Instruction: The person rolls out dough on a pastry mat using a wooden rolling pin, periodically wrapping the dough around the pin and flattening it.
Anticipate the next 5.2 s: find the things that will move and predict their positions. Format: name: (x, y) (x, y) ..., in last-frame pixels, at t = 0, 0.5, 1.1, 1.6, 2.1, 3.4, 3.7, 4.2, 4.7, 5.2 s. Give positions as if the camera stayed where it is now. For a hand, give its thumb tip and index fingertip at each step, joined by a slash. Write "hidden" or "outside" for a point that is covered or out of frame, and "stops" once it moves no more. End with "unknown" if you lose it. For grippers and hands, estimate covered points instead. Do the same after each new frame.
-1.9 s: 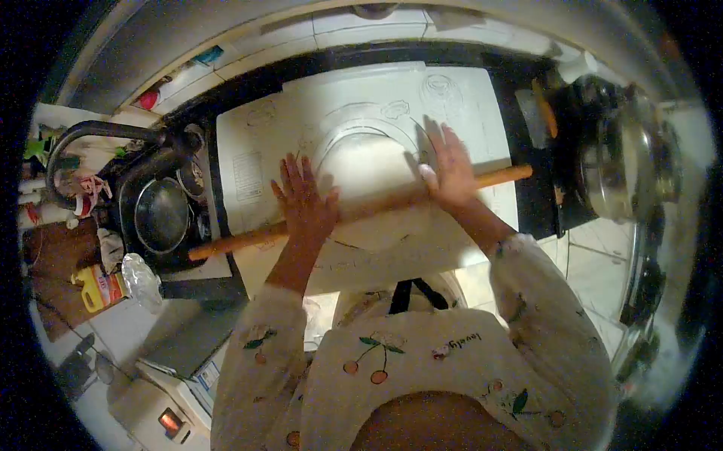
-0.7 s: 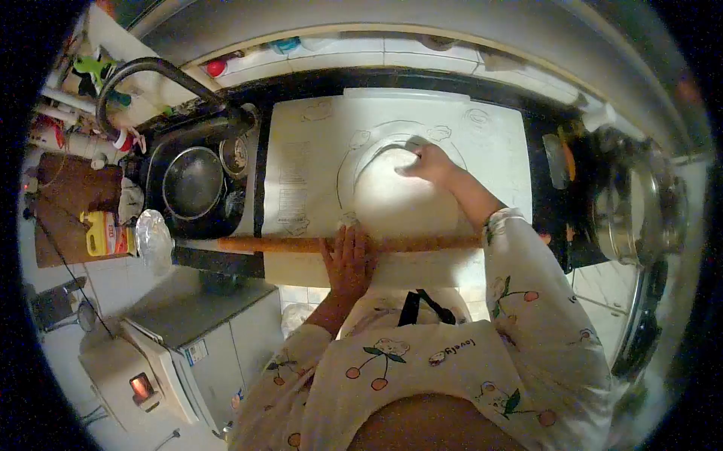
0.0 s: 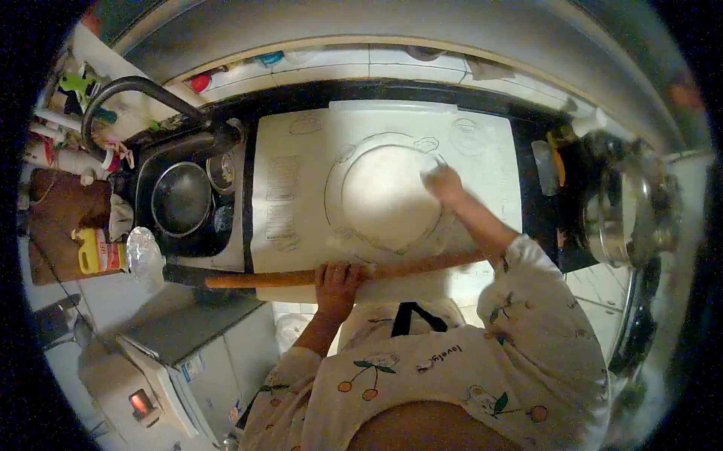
long wooden rolling pin: (373, 272) (399, 221) (400, 184) (388, 176) (386, 201) (389, 258) (410, 229) (417, 229) (413, 228) (407, 213)
round sheet of white dough: (391, 198) (404, 198) (403, 193) (398, 192) (399, 193) (414, 200) (418, 195) (416, 189) (417, 195) (415, 187)
left hand: (354, 279)/(354, 265) (366, 222)/(354, 195) (353, 178)/(337, 151) (351, 162)/(330, 133) (362, 222)/(343, 190) (356, 263)/(360, 247) (373, 239)/(371, 216) (376, 248)/(363, 214) (383, 266)/(377, 222) (402, 226)/(409, 202)
right hand: (421, 173)/(430, 163) (455, 199)/(458, 167) (451, 155)/(460, 131) (443, 134)/(450, 118) (455, 176)/(459, 148) (456, 212)/(462, 203) (458, 229)/(471, 196) (464, 232)/(476, 201) (466, 242)/(477, 215) (423, 232)/(418, 234)

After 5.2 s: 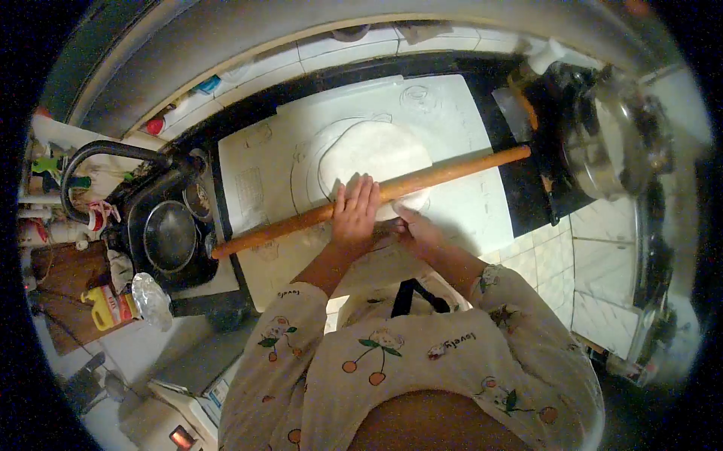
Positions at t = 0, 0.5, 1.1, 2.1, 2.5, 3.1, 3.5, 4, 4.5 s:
long wooden rolling pin: (373, 195) (371, 176) (370, 161) (348, 178) (350, 179) (369, 221) (381, 240) (371, 278) (356, 226)
round sheet of white dough: (375, 167) (372, 152) (373, 152) (361, 158) (363, 162) (372, 178) (382, 176) (399, 191) (370, 185)
left hand: (372, 209)/(371, 183) (386, 172)/(373, 146) (372, 144)/(354, 118) (343, 229)/(300, 225) (436, 194)/(427, 169) (390, 240)/(374, 212) (373, 250)/(371, 239) (362, 290)/(364, 271) (343, 240)/(346, 220)
right hand: (396, 210)/(391, 213) (379, 173)/(372, 146) (373, 133)/(373, 104) (364, 141)/(364, 118) (365, 142)/(366, 124) (392, 162)/(383, 144) (385, 147)/(389, 128) (429, 189)/(435, 192) (422, 204)/(426, 179)

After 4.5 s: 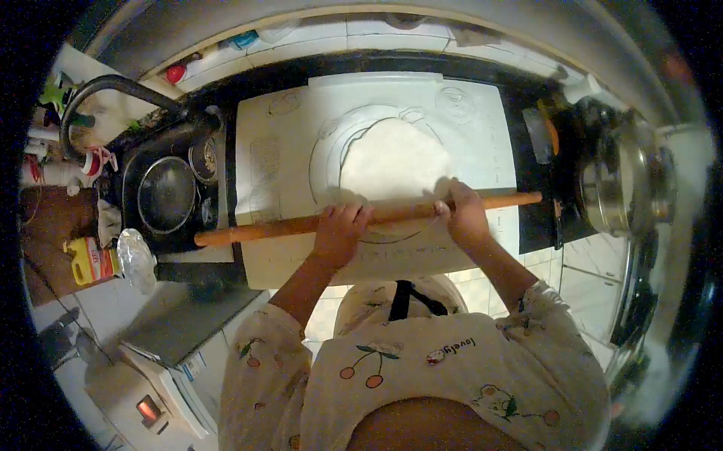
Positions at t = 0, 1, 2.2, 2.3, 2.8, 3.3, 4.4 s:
long wooden rolling pin: (373, 215) (388, 191) (385, 177) (386, 174) (386, 163) (377, 198) (380, 174)
round sheet of white dough: (395, 176) (401, 178) (403, 153) (403, 151) (398, 151) (394, 163) (400, 154)
left hand: (357, 228)/(365, 208) (368, 194)/(364, 175) (390, 174)/(390, 151) (401, 162)/(391, 132) (406, 140)/(383, 110) (404, 173)/(382, 138) (389, 148)/(365, 117)
right hand: (442, 205)/(451, 181) (446, 200)/(446, 198) (400, 180)/(399, 151) (398, 165)/(399, 136) (402, 147)/(406, 118) (394, 177)/(398, 149) (417, 138)/(425, 110)

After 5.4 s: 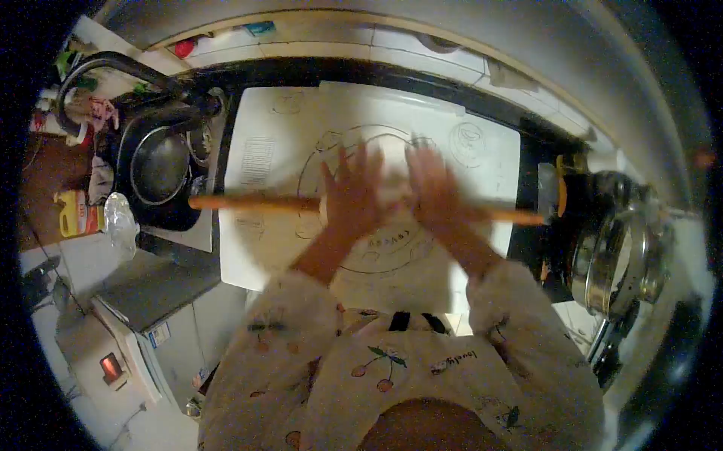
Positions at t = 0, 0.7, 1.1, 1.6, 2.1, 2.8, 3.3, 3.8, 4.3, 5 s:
long wooden rolling pin: (371, 207) (370, 287) (357, 288) (363, 263) (359, 275) (357, 255) (353, 233) (362, 250) (341, 240) (342, 259)
round sheet of white dough: (391, 186) (386, 216) (390, 211) (374, 228) (369, 224) (366, 225) (375, 205) (370, 216) (362, 208) (357, 219)
left hand: (398, 199)/(377, 156) (361, 299)/(364, 277) (342, 299)/(348, 282) (340, 260)/(327, 233) (344, 306)/(331, 269) (352, 290)/(345, 246) (357, 233)/(355, 205) (380, 268)/(374, 232) (377, 211)/(360, 178) (379, 220)/(351, 186)
right hand: (403, 191)/(415, 155) (381, 175)/(388, 148) (431, 186)/(441, 161) (424, 249)/(433, 216) (423, 284)/(438, 256) (382, 278)/(376, 276) (368, 245)/(373, 220) (377, 255)/(378, 225) (373, 211)/(371, 179) (368, 217)/(367, 184)

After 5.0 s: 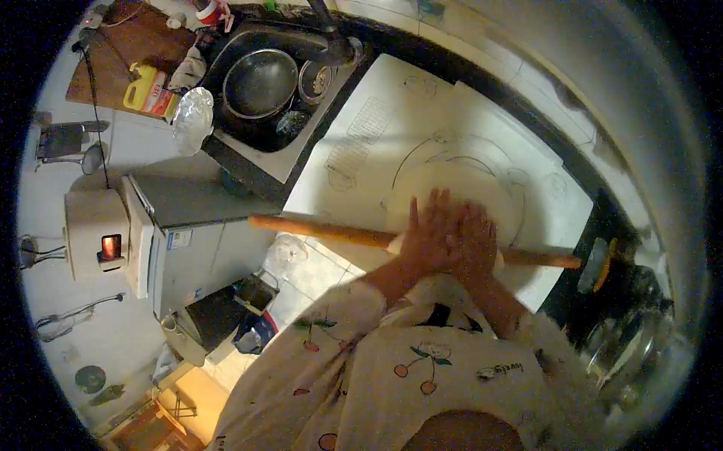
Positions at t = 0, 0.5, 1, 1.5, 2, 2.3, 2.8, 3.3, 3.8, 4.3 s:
long wooden rolling pin: (418, 245) (427, 224) (444, 183) (435, 202) (433, 231) (441, 205) (448, 197) (429, 249) (441, 219) (456, 183)
round sheet of white dough: (448, 214) (458, 209) (462, 182) (458, 189) (459, 205) (461, 192) (467, 189) (443, 256) (462, 226) (471, 177)
left hand: (466, 225)/(457, 184) (468, 188)/(450, 147) (455, 170)/(434, 127) (431, 194)/(422, 147) (425, 233)/(414, 183) (427, 182)/(408, 139) (412, 187)/(402, 147) (388, 231)/(379, 212) (418, 226)/(418, 188) (450, 157)/(440, 113)
right hand: (458, 218)/(472, 188) (469, 187)/(483, 162) (481, 171)/(495, 142) (494, 194)/(511, 160) (489, 227)/(509, 192) (503, 191)/(528, 168) (512, 205)/(525, 183) (500, 256)/(507, 254) (499, 222)/(508, 212) (493, 178)/(510, 157)

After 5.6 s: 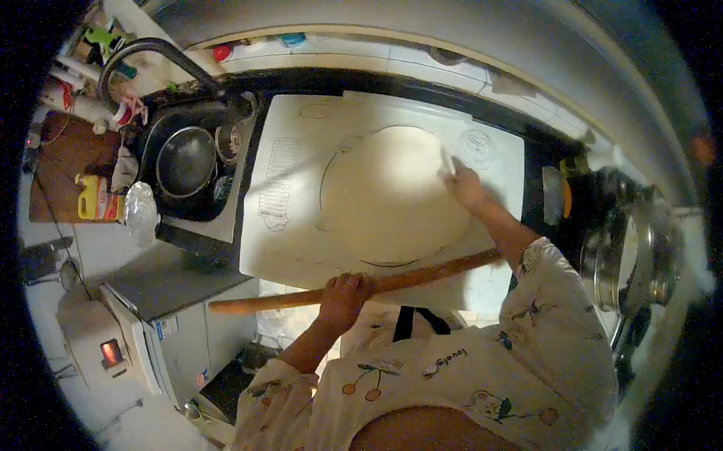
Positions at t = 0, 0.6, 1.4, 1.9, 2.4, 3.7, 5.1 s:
long wooden rolling pin: (378, 285) (372, 238) (370, 211) (374, 201) (379, 189) (366, 210) (367, 175)
round sheet of white dough: (395, 195) (386, 198) (393, 183) (392, 178) (392, 174) (386, 181) (387, 164)
left hand: (362, 295)/(366, 281) (362, 249)/(367, 231) (390, 224)/(387, 197) (398, 218)/(387, 181) (399, 198)/(384, 154) (366, 227)/(356, 185) (326, 181)/(314, 165)
right hand: (442, 172)/(451, 166) (411, 264)/(403, 265) (395, 220)/(397, 192) (400, 208)/(402, 180) (397, 181)/(399, 152) (401, 202)/(404, 170) (453, 168)/(463, 157)

